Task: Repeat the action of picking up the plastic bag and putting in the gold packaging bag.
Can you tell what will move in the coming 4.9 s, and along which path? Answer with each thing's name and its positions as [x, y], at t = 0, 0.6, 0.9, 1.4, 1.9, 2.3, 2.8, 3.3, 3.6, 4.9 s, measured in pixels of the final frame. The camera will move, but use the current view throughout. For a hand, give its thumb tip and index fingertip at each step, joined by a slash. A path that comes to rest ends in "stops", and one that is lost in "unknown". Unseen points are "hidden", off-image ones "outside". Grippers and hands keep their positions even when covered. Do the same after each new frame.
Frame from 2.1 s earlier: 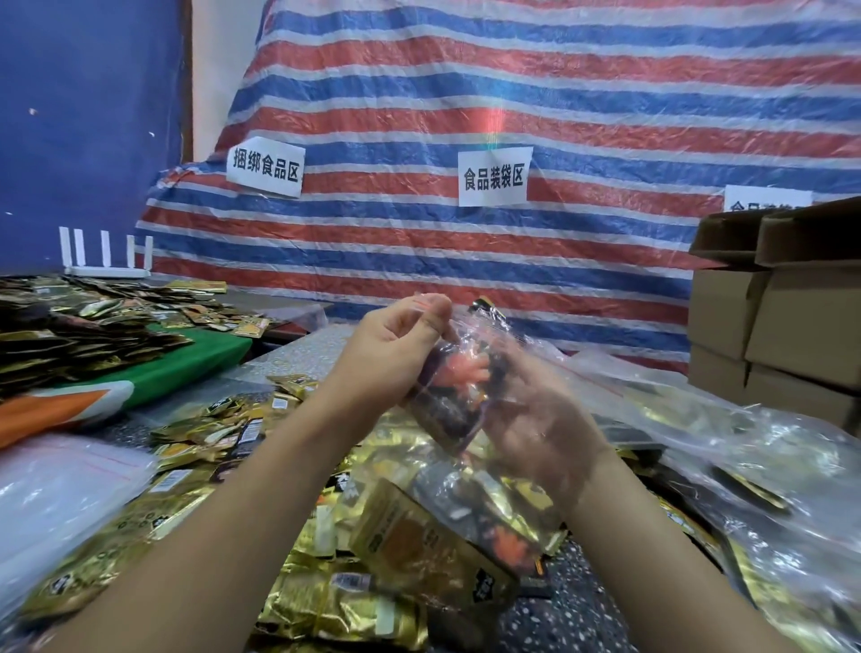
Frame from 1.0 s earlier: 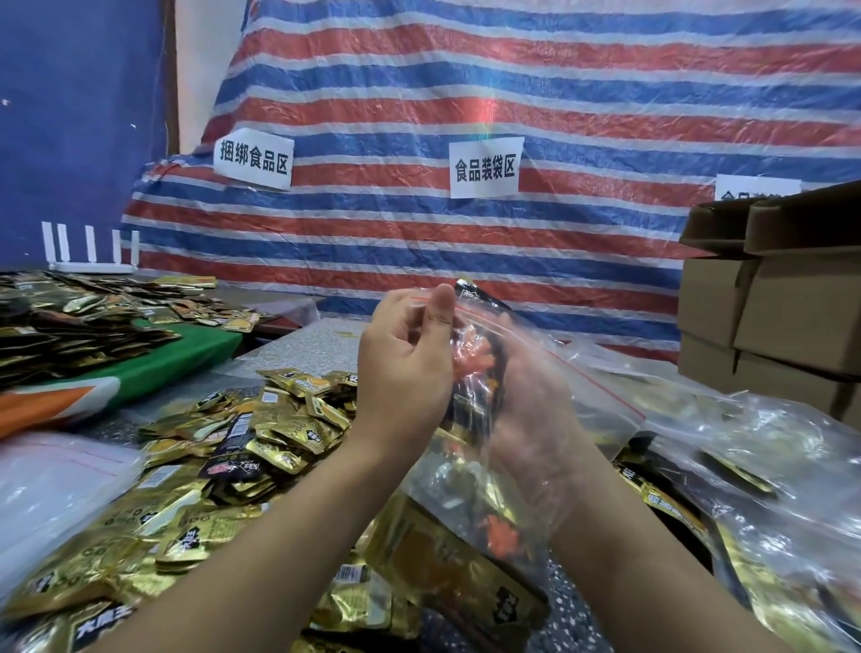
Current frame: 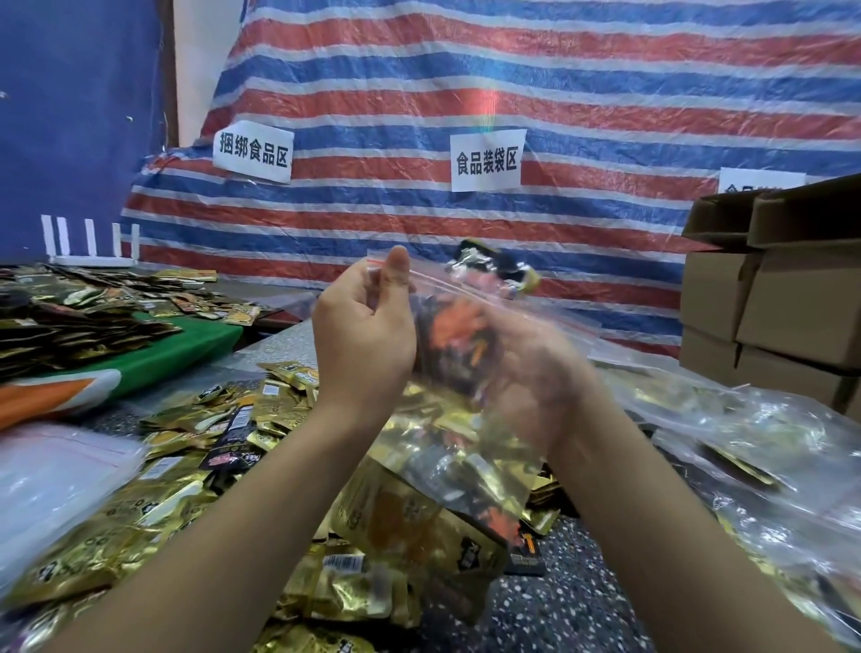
clear zip bag with gold packets: [451, 431] [432, 403] [432, 406] [433, 414] [429, 423] [438, 455] [457, 405] [505, 435] [523, 439] [518, 444]
black snack packet bundle: [464, 323] [581, 229] [588, 213] [561, 254] [509, 344] [494, 415] [444, 465] [502, 495] [514, 499] [510, 512]
left hand: [401, 245]/[404, 306] [444, 268]/[439, 295] [452, 281]/[445, 305] [455, 288]/[446, 308] [456, 272]/[469, 319] [503, 302]/[495, 346] [436, 242]/[458, 291] [470, 268]/[481, 301] [497, 277]/[506, 305] [495, 292]/[498, 317]
right hand: [455, 308]/[435, 316] [602, 234]/[571, 214] [608, 232]/[572, 206] [588, 273]/[546, 242] [513, 355]/[485, 342] [485, 404]/[518, 408] [495, 322]/[529, 317] [514, 288]/[536, 323] [509, 298]/[524, 326] [497, 301]/[504, 326]

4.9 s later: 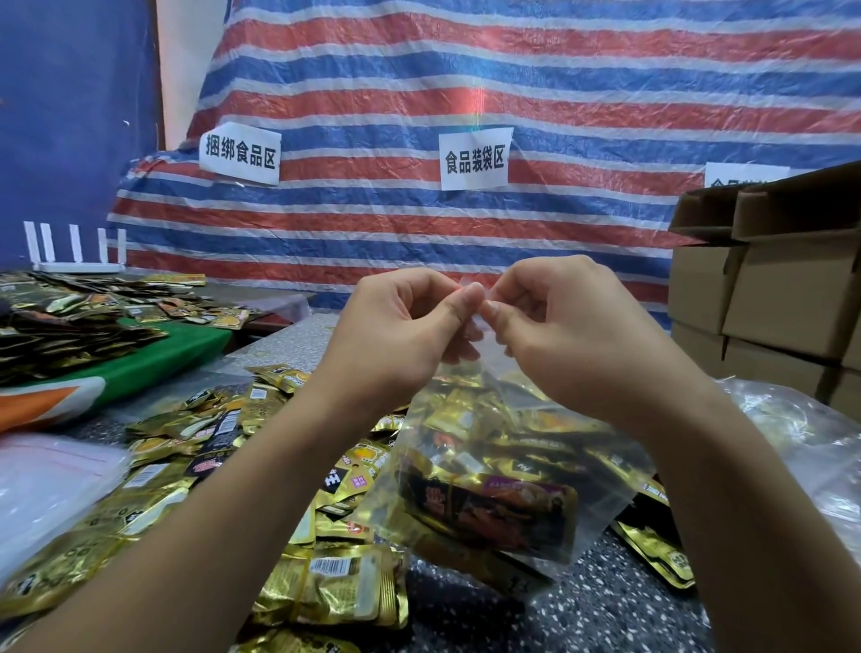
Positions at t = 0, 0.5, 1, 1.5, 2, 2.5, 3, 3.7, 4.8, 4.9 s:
clear zip bag with gold packets: [498, 442] [494, 445] [485, 435] [423, 394] [414, 394] [416, 391] [424, 412] [609, 333] [668, 397] [668, 397]
black snack packet bundle: [490, 509] [487, 509] [478, 496] [405, 464] [396, 463] [398, 449] [414, 473] [597, 304] hidden hidden
left hand: [472, 290]/[477, 315] [470, 289]/[475, 312] [441, 267]/[446, 303] [351, 237]/[366, 268] [347, 243]/[360, 270] [345, 243]/[357, 267] [422, 250]/[430, 274] [435, 262]/[441, 274] [466, 319]/[460, 370] [464, 310]/[446, 384]
right hand: [474, 299]/[481, 324] [474, 300]/[480, 324] [483, 305]/[495, 332] [491, 318]/[508, 340] [488, 323]/[506, 347] [502, 336]/[533, 366] [411, 355]/[437, 338] [630, 326]/[615, 333] [521, 309]/[530, 347] [506, 311]/[524, 356]

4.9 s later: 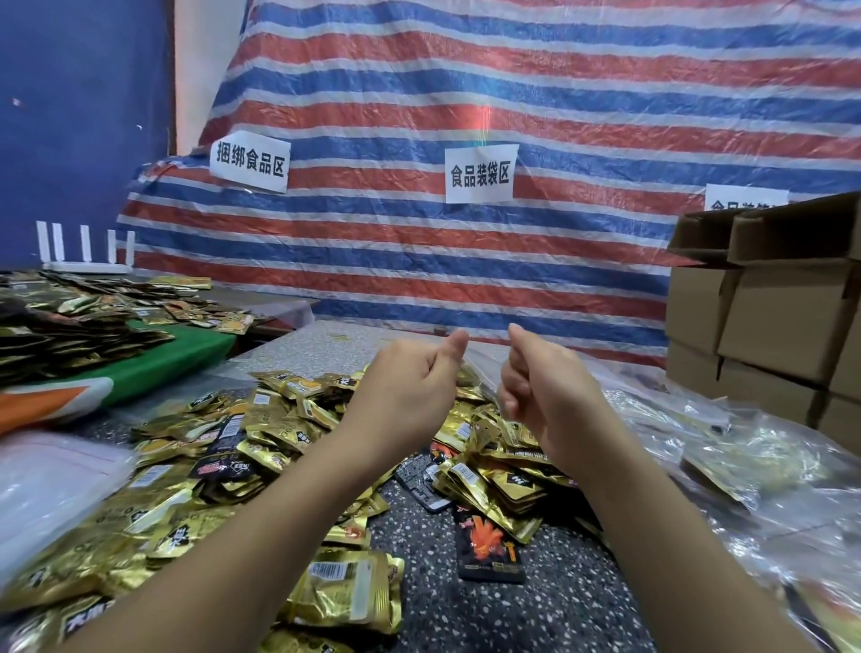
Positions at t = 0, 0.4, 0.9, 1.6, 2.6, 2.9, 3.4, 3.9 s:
clear zip bag: hidden hidden outside outside outside [288, 372] [476, 466] [534, 449]
left hand: [465, 327]/[445, 398] [349, 344]/[327, 403] [99, 486]/[73, 508] [93, 455]/[76, 481] [82, 424]/[104, 417] [362, 353]/[372, 339] [482, 374]/[500, 363] [464, 311]/[476, 358]
right hand: [506, 328]/[521, 373] [485, 327]/[510, 376] [436, 357]/[470, 416] [436, 366]/[479, 418] [425, 376]/[461, 419] [439, 357]/[425, 408] [522, 327]/[497, 375] [511, 350]/[502, 367]

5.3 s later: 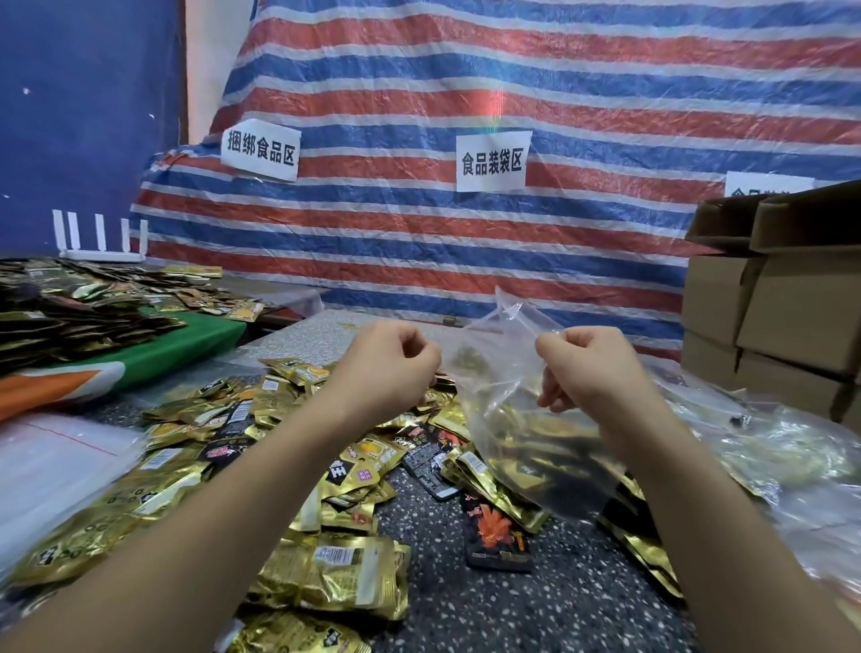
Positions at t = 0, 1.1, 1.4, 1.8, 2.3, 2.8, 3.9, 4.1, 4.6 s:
clear zip bag: [525, 411] [479, 439] [421, 469] [415, 471] [433, 486] [402, 485] [369, 479] [378, 483] [415, 449]
gold packet bundle with orange print: hidden hidden [496, 473] [496, 473] [491, 464] [481, 398] [480, 397] [470, 421] [395, 519]
left hand: [433, 344]/[433, 365] [434, 276]/[403, 337] [372, 233]/[341, 317] [398, 254]/[367, 332] [411, 262]/[382, 340] [423, 295]/[374, 353] [427, 282]/[386, 352] [452, 302]/[404, 366] [432, 275]/[387, 345]
right hand: [542, 347]/[534, 371] [565, 318]/[546, 372] [499, 405]/[510, 413] [456, 482]/[461, 451] [462, 494]/[469, 522] [465, 409]/[474, 397] [480, 384]/[463, 351] [462, 413]/[446, 389] [465, 375]/[477, 366]

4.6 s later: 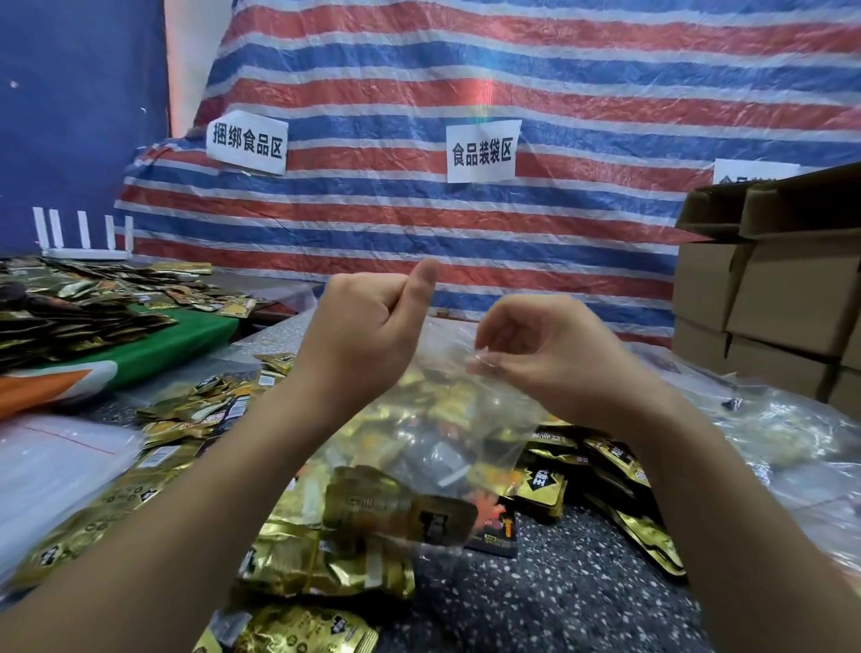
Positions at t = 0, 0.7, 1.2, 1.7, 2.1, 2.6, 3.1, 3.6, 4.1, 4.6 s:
clear zip bag: [417, 438] [401, 419] [400, 415] [402, 418] [402, 418] [413, 438] [426, 441] [426, 447] [433, 441] [432, 453]
gold packet bundle with orange print: [398, 508] [387, 500] [376, 502] [378, 504] [378, 503] [377, 515] [383, 512] [385, 518] [387, 523] [383, 528]
gold packet bundle with barcode: [527, 485] [527, 485] [527, 485] [527, 485] [522, 448] [469, 321] [453, 319] [452, 333] [473, 327] [451, 340]
left hand: [429, 263]/[385, 336] [373, 223]/[344, 309] [374, 224]/[340, 311] [380, 228]/[346, 313] [380, 228]/[348, 312] [426, 266]/[432, 293] [443, 276]/[456, 312] [435, 275]/[446, 296] [442, 262]/[434, 297] [425, 281]/[437, 265]
right hand: [464, 364]/[475, 355] [539, 354]/[529, 375] [554, 424]/[545, 400] [514, 449]/[523, 411] [523, 384]/[523, 399] [485, 324]/[461, 306] [475, 322]/[443, 307] [465, 323]/[431, 319] [488, 308]/[464, 318] [444, 316]/[430, 312]

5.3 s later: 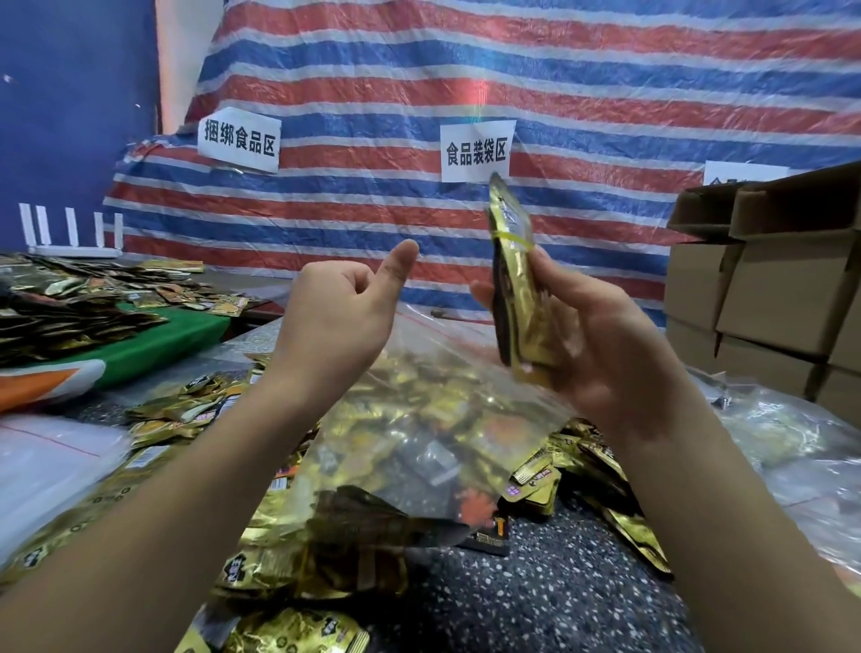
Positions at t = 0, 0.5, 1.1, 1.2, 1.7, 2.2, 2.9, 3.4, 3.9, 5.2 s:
clear zip bag: [424, 431] [433, 436] [459, 429] [453, 429] [434, 434] [433, 434] [435, 434] [427, 440] [414, 441] [472, 417]
gold packet bundle with orange print: [383, 518] [419, 520] [438, 525] [432, 525] [423, 518] [419, 513] [412, 518] [413, 516] [404, 507] [452, 512]
gold packet bundle with barcode: [518, 280] [512, 309] [586, 243] [564, 257] [509, 313] [500, 300] [530, 262] [500, 292] [469, 344] [478, 432]
left hand: [414, 241]/[364, 326] [445, 303]/[446, 339] [464, 348]/[448, 351] [461, 345]/[440, 348] [447, 306]/[445, 337] [433, 281]/[436, 334] [428, 287]/[422, 331] [435, 276]/[442, 322] [429, 261]/[460, 325] [412, 249]/[450, 299]
right hand: [525, 257]/[489, 270] [501, 281]/[488, 284] [596, 220]/[573, 209] [568, 233]/[570, 220] [496, 299]/[504, 272] [500, 267]/[509, 266] [542, 232]/[536, 214] [500, 273]/[495, 249] [474, 329]/[453, 299] [482, 303]/[484, 295]

